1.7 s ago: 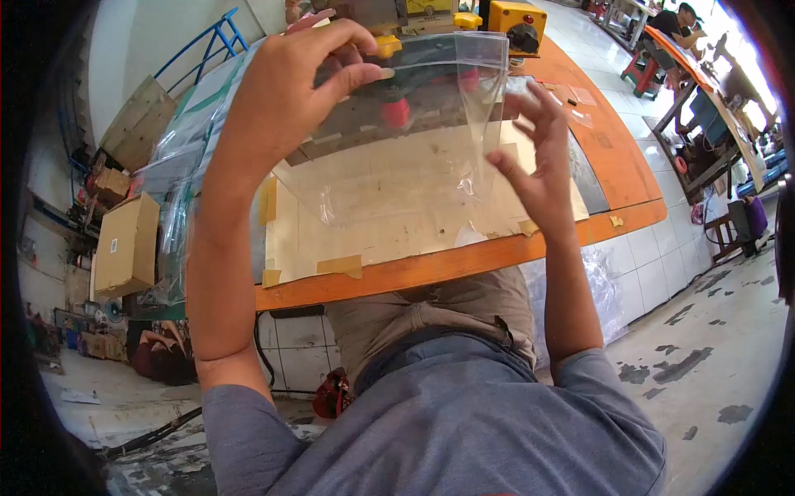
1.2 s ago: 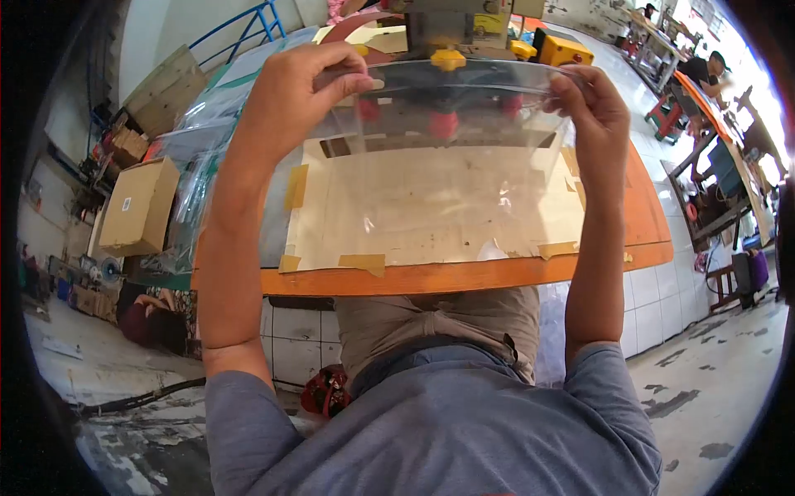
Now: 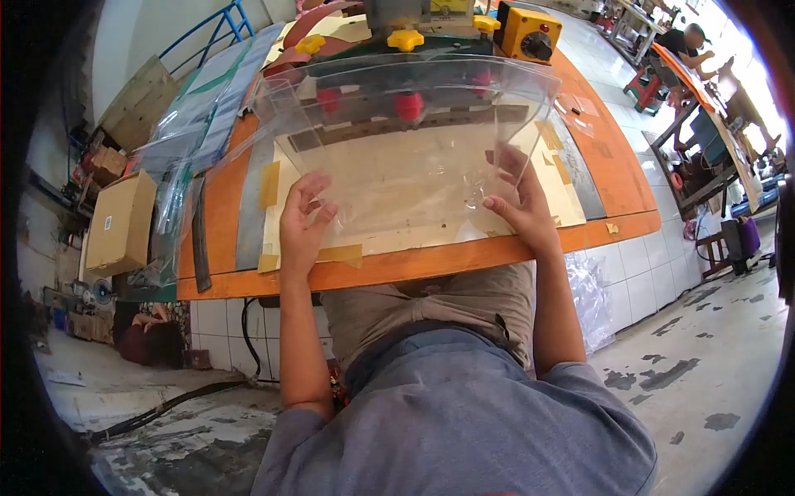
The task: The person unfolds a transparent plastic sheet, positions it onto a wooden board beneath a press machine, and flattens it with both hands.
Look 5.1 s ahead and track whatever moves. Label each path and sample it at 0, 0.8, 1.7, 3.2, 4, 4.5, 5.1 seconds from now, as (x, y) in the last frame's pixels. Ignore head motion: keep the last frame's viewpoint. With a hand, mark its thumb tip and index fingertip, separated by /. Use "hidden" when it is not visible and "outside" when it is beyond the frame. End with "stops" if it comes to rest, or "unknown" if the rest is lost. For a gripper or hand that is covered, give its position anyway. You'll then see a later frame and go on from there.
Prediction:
transparent plastic bag: (412, 151) (416, 167) (418, 179) (420, 179) (425, 236) (412, 159) (417, 167)
left hand: (336, 203)/(319, 177) (324, 204)/(320, 202) (343, 213)/(336, 196) (322, 214)/(339, 210) (326, 208)/(330, 199) (339, 194)/(333, 180) (320, 199)/(331, 201)
right hand: (482, 202)/(503, 150) (496, 192)/(501, 188) (502, 189)/(503, 176) (503, 194)/(504, 182) (511, 183)/(515, 160) (497, 178)/(501, 160) (497, 184)/(499, 180)

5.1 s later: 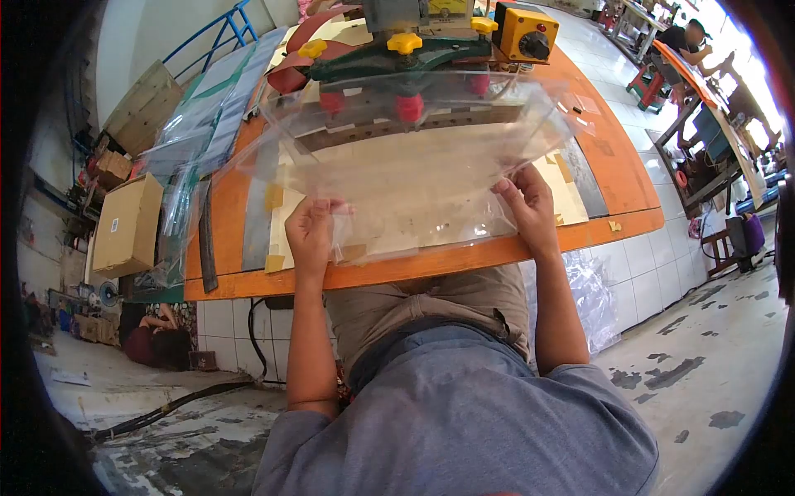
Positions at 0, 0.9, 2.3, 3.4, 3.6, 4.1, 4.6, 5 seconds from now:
transparent plastic bag: (420, 167) (718, 236) hidden hidden hidden hidden hidden hidden
transparent plastic bag: hidden hidden (173, 151) (169, 110) (146, 123) (171, 145) (250, 220) (307, 234)
left hand: (325, 200)/(336, 202) (323, 214)/(337, 217) (202, 149)/(182, 138) (111, 90)/(121, 92) (93, 86)/(107, 84) (48, 163)/(62, 145) (73, 285)/(82, 262) (124, 306)/(131, 281)
right hand: (498, 183)/(500, 179) (677, 277)/(680, 270) (507, 272)/(502, 274) (511, 242)/(509, 239) (514, 246)/(512, 239) (432, 322)/(420, 302) (371, 300)/(340, 252) (474, 226)/(451, 229)

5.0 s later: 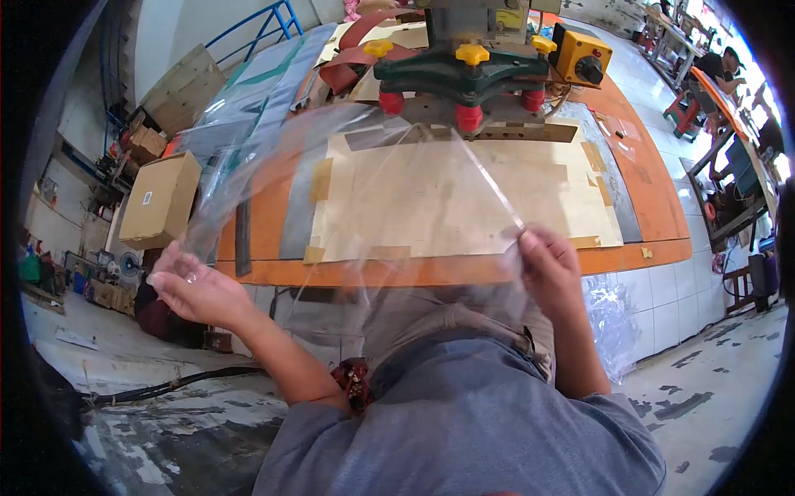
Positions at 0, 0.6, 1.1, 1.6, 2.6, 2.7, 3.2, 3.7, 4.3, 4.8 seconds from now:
transparent plastic bag: (360, 229) (442, 261) (463, 254) (477, 252) (450, 257) (449, 255) (439, 252) (444, 249) (451, 262) (455, 261)
left hand: (153, 279)/(164, 254) (220, 285)/(222, 270) (316, 283)/(323, 252) (477, 310)/(490, 278) (490, 271)/(492, 265) (495, 269)/(491, 236) (503, 260)/(479, 188) (485, 252)/(461, 173) (479, 267)/(460, 192) (480, 269)/(456, 194)
right hand: (522, 240)/(499, 240) (642, 205)/(628, 196) (634, 209)/(623, 204) (512, 228)/(485, 189) (524, 387)/(509, 361) (516, 407)/(499, 382) (439, 389)/(441, 370) (501, 322)/(476, 305) (517, 324)/(498, 303) (521, 343)/(520, 350)

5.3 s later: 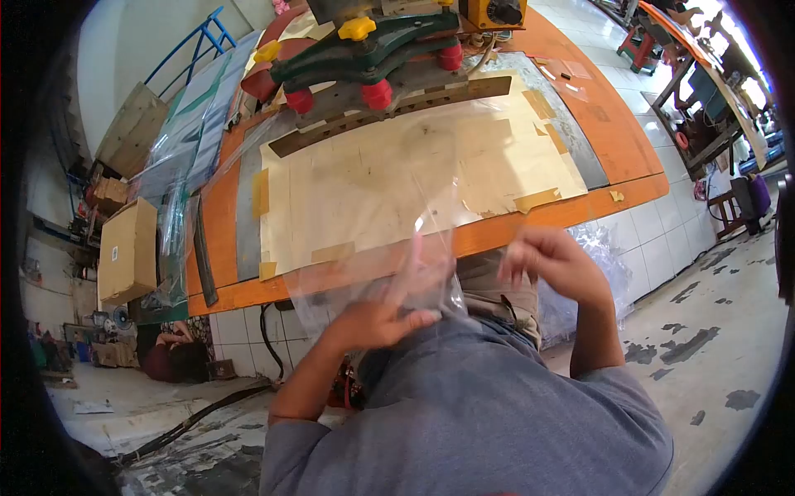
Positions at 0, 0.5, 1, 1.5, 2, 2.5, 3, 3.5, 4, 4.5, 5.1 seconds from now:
transparent plastic bag: (391, 242) (414, 242) (413, 228) (392, 215) (399, 249) (449, 258) (475, 241) (460, 249) (398, 246) (372, 251) (380, 251)
left hand: (435, 316)/(418, 236) (442, 325)/(455, 269) (270, 234)/(328, 201) (247, 185)/(286, 157) (250, 284)/(258, 269) (272, 299)/(272, 286) (313, 300)/(314, 291) (339, 256)/(341, 239) (339, 198)/(331, 185) (340, 194)/(328, 195) (338, 190)/(341, 174)
right hand: (501, 268)/(496, 277) (486, 181)/(484, 152) (499, 178)/(479, 144) (512, 160)/(469, 125) (573, 122)/(524, 79) (641, 90)/(650, 84) (623, 79)/(620, 79) (589, 45)/(580, 38) (399, 123)/(388, 113) (376, 184)/(391, 172) (384, 179)/(395, 175)

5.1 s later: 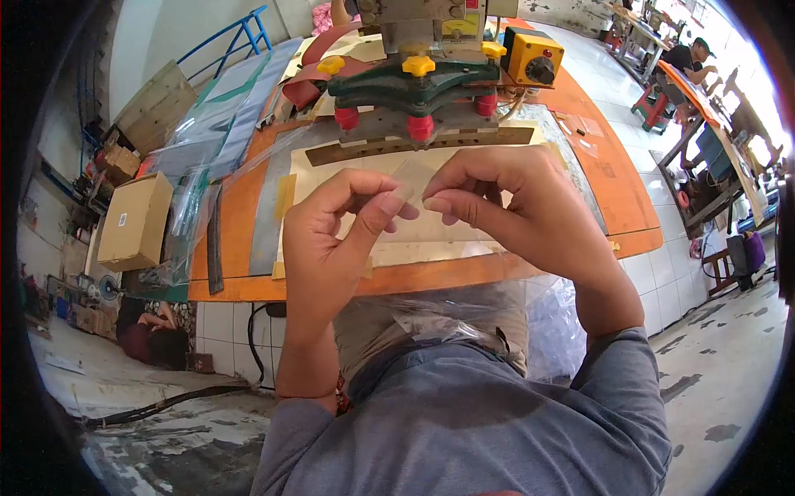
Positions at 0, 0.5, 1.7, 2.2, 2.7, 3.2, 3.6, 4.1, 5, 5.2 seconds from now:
transparent plastic bag: (425, 258) (425, 258) (427, 260) (426, 260) (406, 258) (395, 271) (420, 268) (401, 249) (401, 265) (400, 264)
left hand: (398, 201)/(400, 189) (392, 198)/(390, 193) (397, 188)/(403, 185) (396, 191)/(402, 192) (254, 212)/(271, 211) (238, 235)/(259, 228) (288, 242)/(295, 239) (189, 201)/(215, 192) (220, 213)/(236, 212) (222, 218)/(237, 216)
right hand: (440, 199)/(446, 198) (443, 196)/(453, 202) (448, 195)/(455, 202) (446, 200)/(450, 205) (532, 179)/(516, 181) (482, 225)/(460, 199) (471, 237)/(447, 220) (499, 245)/(500, 223) (506, 261)/(518, 246) (500, 256)/(512, 241)

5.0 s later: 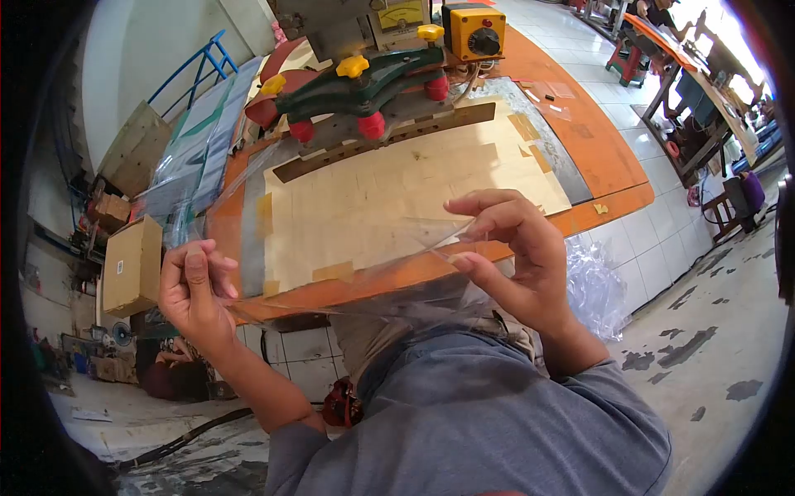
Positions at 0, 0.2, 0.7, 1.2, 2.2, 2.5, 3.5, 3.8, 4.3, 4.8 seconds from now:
transparent plastic bag: (354, 270) (356, 268) (366, 276) (375, 270) (386, 278) (386, 273) (448, 252) stops
left hand: (190, 249)/(205, 245) (193, 254)/(208, 248) (217, 268)/(231, 265) (234, 270)/(247, 266) (230, 281)/(243, 273) (232, 281)/(245, 274) (314, 206)/(337, 206) (310, 212)/(329, 212) (308, 213)/(324, 225) (317, 221)/(327, 234)
right hand: (462, 249)/(472, 231) (459, 244)/(469, 226) (465, 230)/(482, 192) (474, 218)/(485, 180) (477, 213)/(480, 197) (481, 213)/(485, 201) (597, 174)/(598, 183) (601, 172)/(604, 182) (611, 174)/(611, 183) (616, 179)/(618, 188)

